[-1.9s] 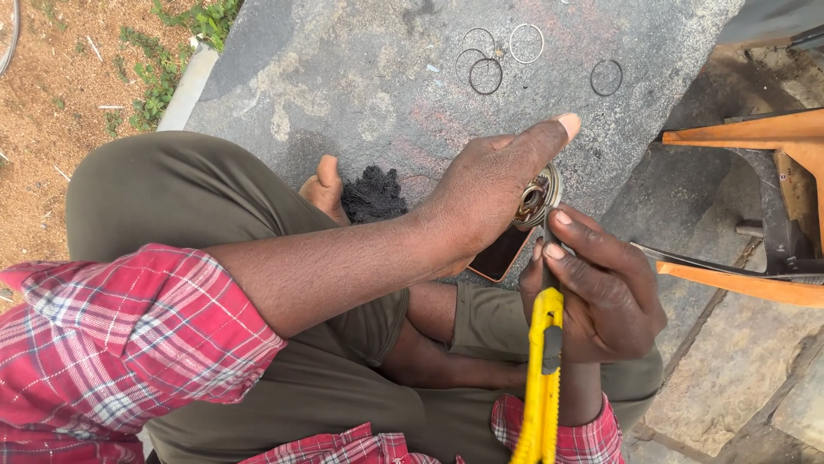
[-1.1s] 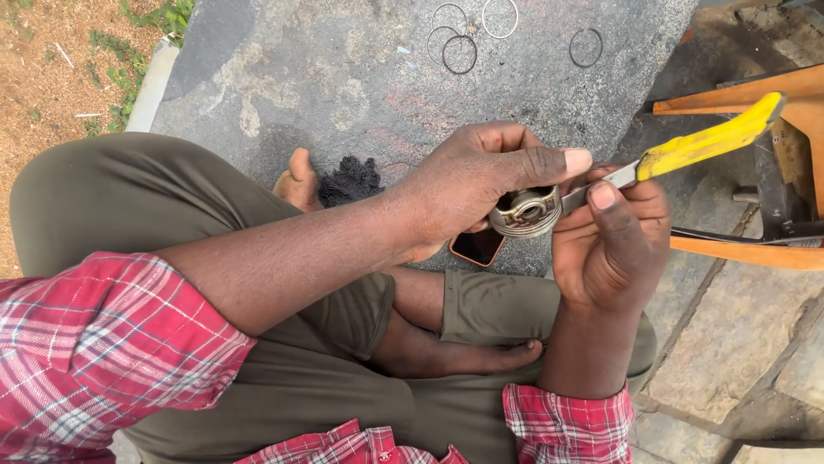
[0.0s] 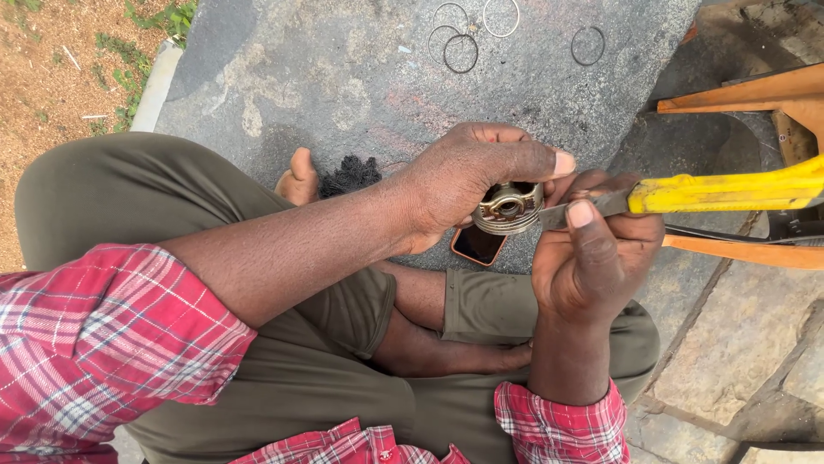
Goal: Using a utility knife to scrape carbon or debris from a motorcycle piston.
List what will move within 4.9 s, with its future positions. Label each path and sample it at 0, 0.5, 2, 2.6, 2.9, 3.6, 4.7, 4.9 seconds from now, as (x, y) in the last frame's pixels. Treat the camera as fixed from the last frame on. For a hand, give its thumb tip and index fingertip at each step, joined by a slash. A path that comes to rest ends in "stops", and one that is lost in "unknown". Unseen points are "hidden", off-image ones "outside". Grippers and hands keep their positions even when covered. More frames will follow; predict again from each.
metal motorcycle piston: (509, 206) (506, 205) (506, 194) (506, 192) (505, 193) (508, 180) (525, 154) (515, 159)
yellow utility knife: (702, 193) (703, 202) (697, 225) (700, 222) (699, 216) (695, 251) (617, 320) (578, 314)
left hand: (563, 159)/(549, 190) (560, 157)/(549, 188) (552, 148)/(540, 177) (551, 147)/(538, 176) (551, 145)/(537, 177) (543, 127)/(527, 169) (526, 118)/(541, 115) (521, 130)/(534, 113)
right hand: (578, 211)/(586, 207) (576, 207)/(589, 202) (558, 214)/(568, 223) (569, 206)/(581, 213) (569, 205)/(579, 214) (567, 178)/(591, 169) (574, 201)/(605, 182) (549, 198)/(567, 186)

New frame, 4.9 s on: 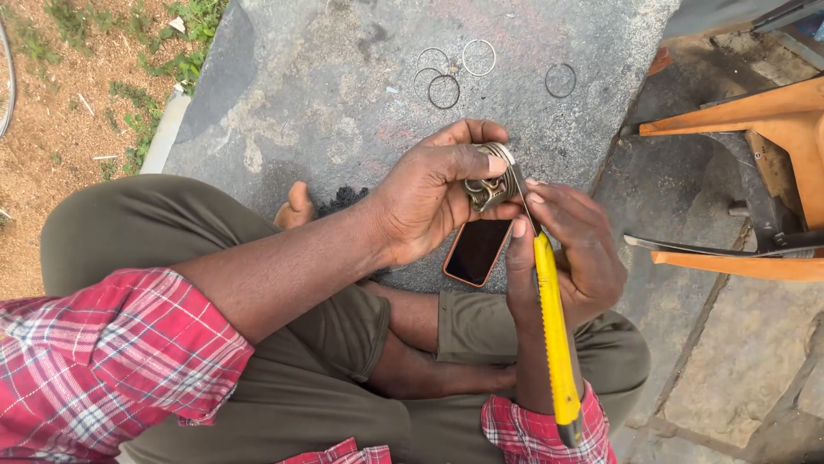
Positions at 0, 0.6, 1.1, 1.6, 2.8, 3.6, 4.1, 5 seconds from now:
metal motorcycle piston: (489, 180) (494, 174) (485, 172) (489, 177) (489, 174) (487, 189) (479, 171) (501, 168)
yellow utility knife: (552, 316) (577, 331) (550, 329) (545, 336) (538, 339) (561, 341) (572, 338) (582, 337)
left hand: (491, 154)/(504, 139) (482, 179)/(506, 138) (482, 187)/(503, 141) (487, 198)/(509, 149) (490, 204)/(513, 150) (500, 231)/(516, 174) (480, 191)/(498, 142) (512, 207)/(517, 137)
right hand: (518, 212)/(533, 200) (527, 222)/(542, 217) (520, 221)/(530, 223) (517, 217)/(526, 221) (515, 224)/(529, 232) (521, 221)/(534, 229) (518, 216)/(533, 231) (545, 224)/(561, 227)

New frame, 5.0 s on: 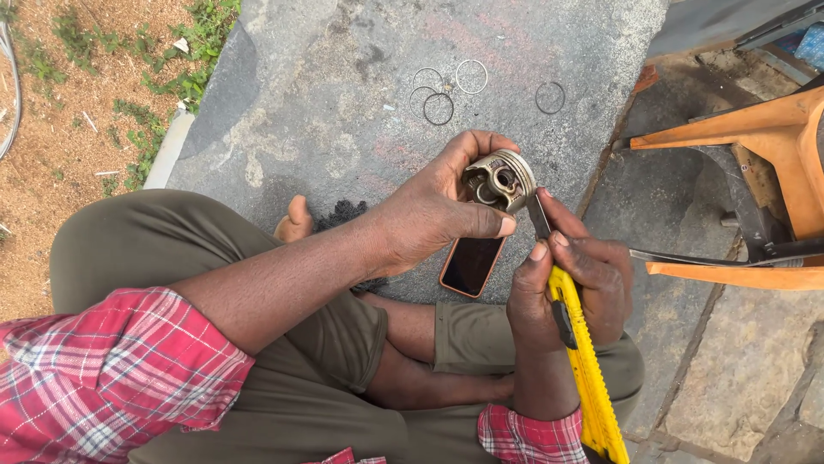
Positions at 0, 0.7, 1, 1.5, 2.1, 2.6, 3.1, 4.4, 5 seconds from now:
yellow utility knife: (581, 351) (560, 341) (546, 345) (544, 343) (556, 336) (544, 347) (543, 350) (553, 333) (554, 333)
left hand: (510, 221)/(515, 152) (487, 222)/(526, 159) (495, 223)/(523, 163) (499, 226)/(522, 171) (494, 208)/(522, 170) (488, 193)/(512, 162) (486, 193)/(516, 173) (505, 208)/(513, 149) (506, 195)/(508, 143)
right hand: (543, 238)/(558, 241) (520, 233)/(535, 235) (518, 231)/(527, 235) (517, 226)/(527, 233) (523, 223)/(534, 230) (519, 233)/(532, 238) (519, 239)/(529, 246) (525, 217)/(534, 226) (527, 217)/(539, 232)

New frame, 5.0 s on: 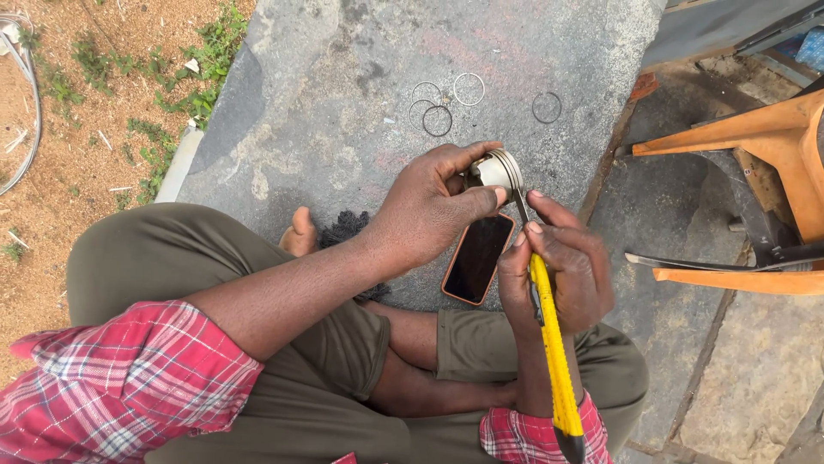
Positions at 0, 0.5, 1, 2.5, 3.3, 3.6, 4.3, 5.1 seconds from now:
left hand: (501, 200)/(503, 150) (501, 197)/(506, 155) (506, 195)/(514, 154) (504, 193)/(505, 144) (503, 198)/(513, 149) (508, 224)/(515, 157) (510, 211)/(508, 140) (511, 216)/(511, 147)

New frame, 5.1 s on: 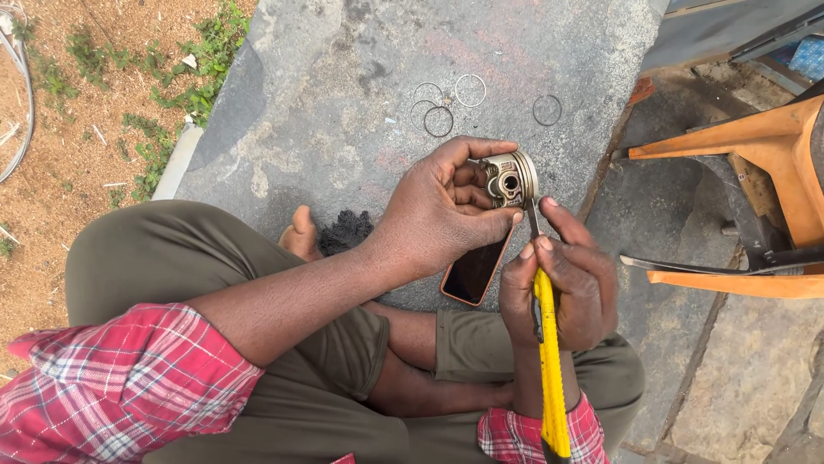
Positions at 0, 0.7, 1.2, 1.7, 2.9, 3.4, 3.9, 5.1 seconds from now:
metal motorcycle piston: (509, 179) (504, 177) (502, 169) (512, 193) hidden hidden (454, 181) (594, 222)
yellow utility knife: (550, 345) (550, 346) (549, 343) (555, 338) hidden hidden hidden (668, 360)
left hand: (515, 221)/(515, 153) (515, 216)/(509, 151) (508, 192)/(502, 157) (512, 205)/(513, 188) unknown

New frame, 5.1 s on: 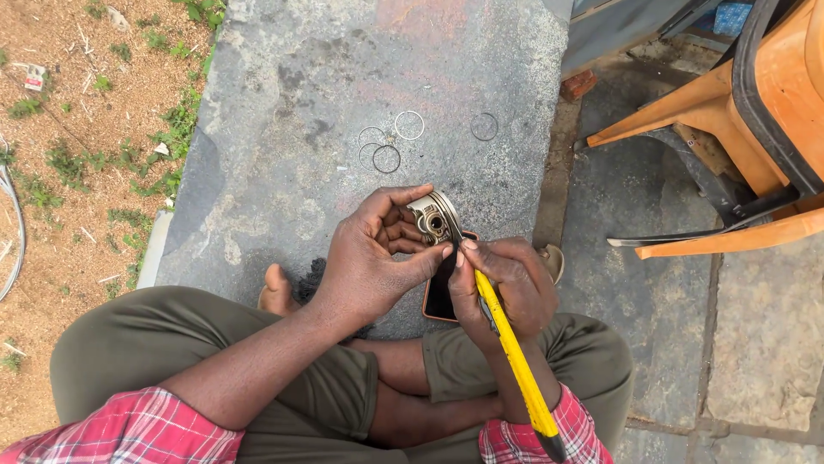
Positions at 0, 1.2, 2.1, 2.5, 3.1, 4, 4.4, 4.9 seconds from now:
metal motorcycle piston: (434, 218) (429, 204) (419, 237) (419, 237) (422, 237) (430, 238) stops
yellow utility knife: (507, 338) (510, 355) (556, 268) (556, 265) (563, 254) (558, 264) (558, 272) (567, 271)
left hand: (443, 248)/(429, 190) (435, 235)/(428, 182) (453, 266)/(435, 214) (456, 273)/(438, 209) (459, 271)/(442, 207) (463, 263)/(446, 200) (463, 265)/(447, 204) (464, 266)/(448, 207)
right hand: (460, 253)/(471, 251) (464, 271)/(474, 268) (492, 255)/(495, 237) (485, 256)/(483, 246) (484, 239)/(497, 222) (477, 233)/(496, 233) (476, 234)/(495, 229) (484, 233)/(502, 233)

